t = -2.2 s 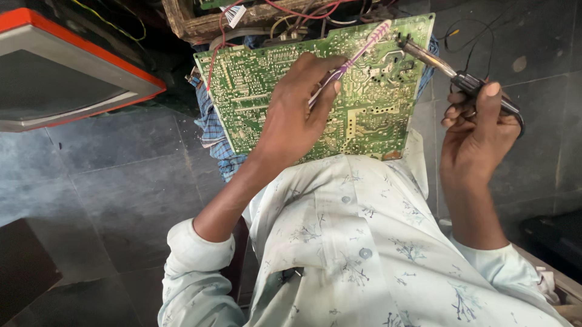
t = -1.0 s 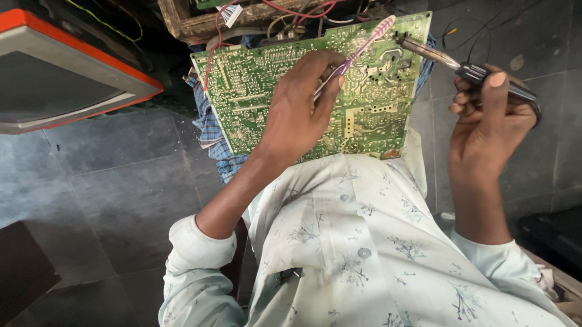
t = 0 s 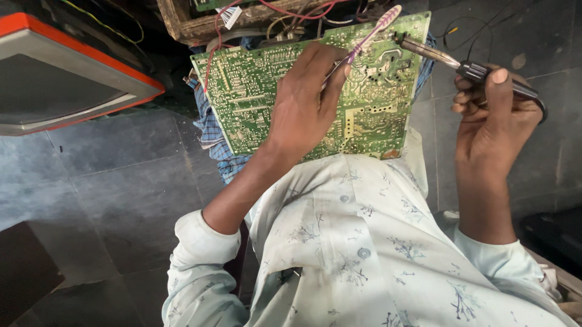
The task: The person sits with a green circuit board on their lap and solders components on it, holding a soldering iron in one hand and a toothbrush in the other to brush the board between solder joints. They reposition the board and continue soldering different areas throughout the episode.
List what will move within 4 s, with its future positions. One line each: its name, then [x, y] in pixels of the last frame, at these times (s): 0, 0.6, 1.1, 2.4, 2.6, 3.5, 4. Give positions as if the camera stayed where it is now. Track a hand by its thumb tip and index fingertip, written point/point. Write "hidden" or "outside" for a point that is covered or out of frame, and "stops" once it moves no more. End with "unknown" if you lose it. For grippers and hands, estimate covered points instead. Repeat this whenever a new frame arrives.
soldering iron with black handle: [466, 69] [467, 69] [541, 56] [448, 92] [448, 92] [453, 98] [422, 103]
pink and purple toothbrush: [354, 54] [353, 53] [363, 90] [353, 55] [355, 51] [323, 43] [343, 52]
left hand: [345, 66]/[343, 58] [340, 72]/[342, 65] [336, 108]/[353, 90] [342, 69]/[335, 67] [342, 66]/[338, 62] [311, 57]/[309, 55] [334, 65]/[327, 65]
right hand: [497, 77]/[480, 80] [505, 84]/[489, 85] [580, 80]/[556, 79] [451, 107]/[469, 94] [449, 104]/[467, 94] [457, 114]/[474, 104] [420, 120]/[439, 110]

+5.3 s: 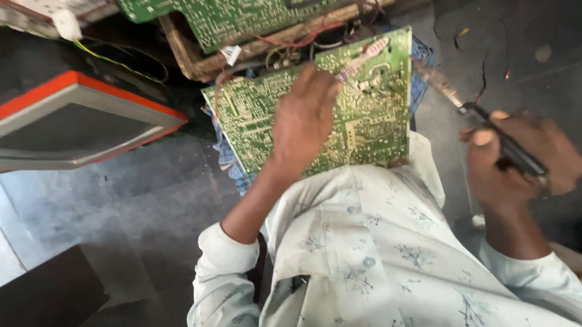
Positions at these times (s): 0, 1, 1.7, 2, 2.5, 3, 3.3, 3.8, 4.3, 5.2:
soldering iron with black handle: [475, 113] [424, 107] [455, 102] [446, 92] [441, 93] [435, 97] stops
pink and purple toothbrush: [344, 74] [351, 69] [310, 81] [314, 79] [333, 79] [336, 82] [337, 82] [339, 80] [339, 76] [342, 74]
left hand: [336, 86]/[336, 82] [345, 80]/[339, 81] [304, 95]/[299, 96] [309, 90]/[303, 90] [327, 95]/[323, 88] [329, 95]/[328, 87] [330, 93]/[329, 86] [333, 94]/[331, 87] [334, 89]/[332, 84] [337, 89]/[332, 83]
right hand: [481, 134]/[499, 125] [420, 118]/[439, 107] [473, 115]/[479, 106] [468, 100]/[470, 90] [465, 103]/[463, 90] [451, 111]/[454, 92] [454, 113]/[454, 96] [457, 112]/[452, 95] stops

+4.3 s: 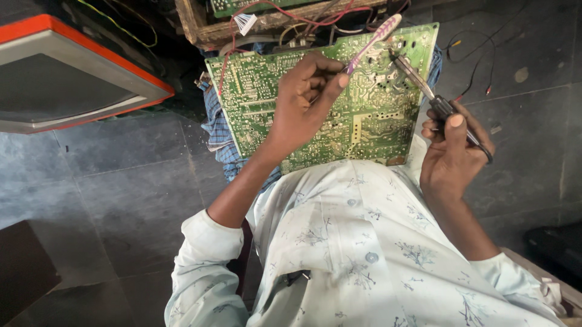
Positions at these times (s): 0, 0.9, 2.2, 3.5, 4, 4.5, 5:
pink and purple toothbrush: [352, 65] [355, 64] [353, 65] [337, 69] [336, 73] [347, 67] [348, 63]
left hand: [345, 79]/[342, 74] [348, 79]/[343, 72] [347, 80]/[342, 74] [329, 83]/[326, 76] [329, 83]/[326, 76] [340, 82]/[336, 74] [342, 78]/[339, 70]

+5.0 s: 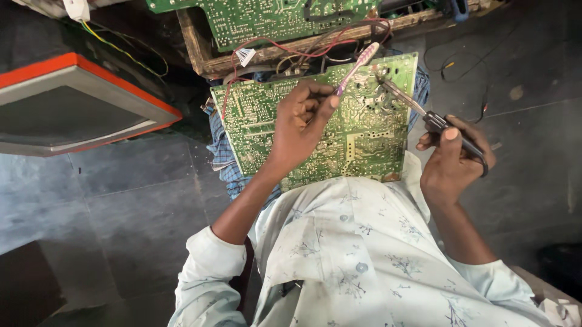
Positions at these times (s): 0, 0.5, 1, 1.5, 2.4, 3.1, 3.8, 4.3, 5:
soldering iron with black handle: [434, 121] [434, 119] [429, 125] [421, 131] [432, 124] [429, 126] [429, 125] [431, 121] [453, 120]
pink and purple toothbrush: [341, 87] [344, 88] [344, 89] [344, 89] [344, 90] [345, 93] [344, 93] [344, 93] [353, 115]
left hand: [336, 100]/[333, 93] [338, 101]/[334, 95] [339, 101]/[334, 95] [339, 101]/[335, 95] [339, 101]/[335, 95] [340, 102]/[336, 97] [340, 103]/[335, 98] [339, 103]/[334, 98] [343, 121]/[342, 116]
right hand: [452, 131]/[450, 120] [458, 129]/[449, 116] [440, 138]/[443, 126] [423, 144]/[434, 132] [442, 136]/[447, 122] [440, 140]/[442, 125] [443, 138]/[444, 123] [451, 134]/[448, 119] [478, 131]/[473, 120]

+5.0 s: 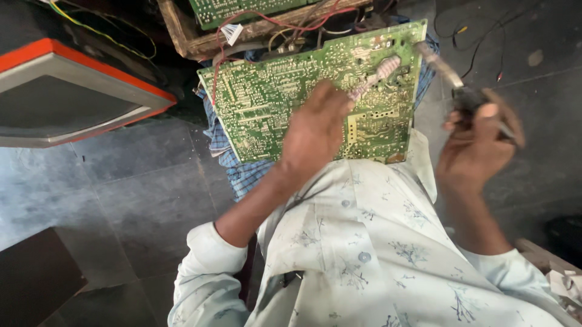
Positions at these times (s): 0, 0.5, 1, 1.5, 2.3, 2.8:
soldering iron with black handle: [465, 95] [551, 29] outside outside [470, 102] [465, 99]
pink and purple toothbrush: [355, 94] [350, 97] [318, 61] [314, 61] [323, 63] [323, 62]
left hand: [344, 101]/[343, 96] [347, 101]/[343, 99] [310, 78]/[307, 82] [306, 77]/[303, 77] [315, 76]/[312, 77] [316, 75]/[311, 78]
right hand: [491, 107]/[487, 95] outside/[565, 39] outside outside [493, 107]/[491, 101] [486, 102]/[485, 99]

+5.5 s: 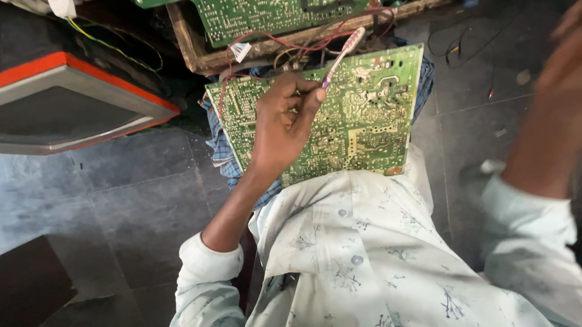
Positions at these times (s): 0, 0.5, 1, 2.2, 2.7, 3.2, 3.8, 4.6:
soldering iron with black handle: hidden [434, 119] [420, 124] [478, 125] [426, 123] [416, 125] [442, 130] [436, 127]
pink and purple toothbrush: [327, 80] [335, 85] [334, 86] [316, 70] [332, 79] [352, 76] [302, 68] [344, 92]
left hand: [321, 91]/[317, 92] [330, 96]/[322, 95] [329, 97]/[322, 95] [322, 93]/[325, 84] [323, 92]/[319, 91] [342, 91]/[340, 84] [297, 84]/[293, 86] [331, 112]/[336, 99]

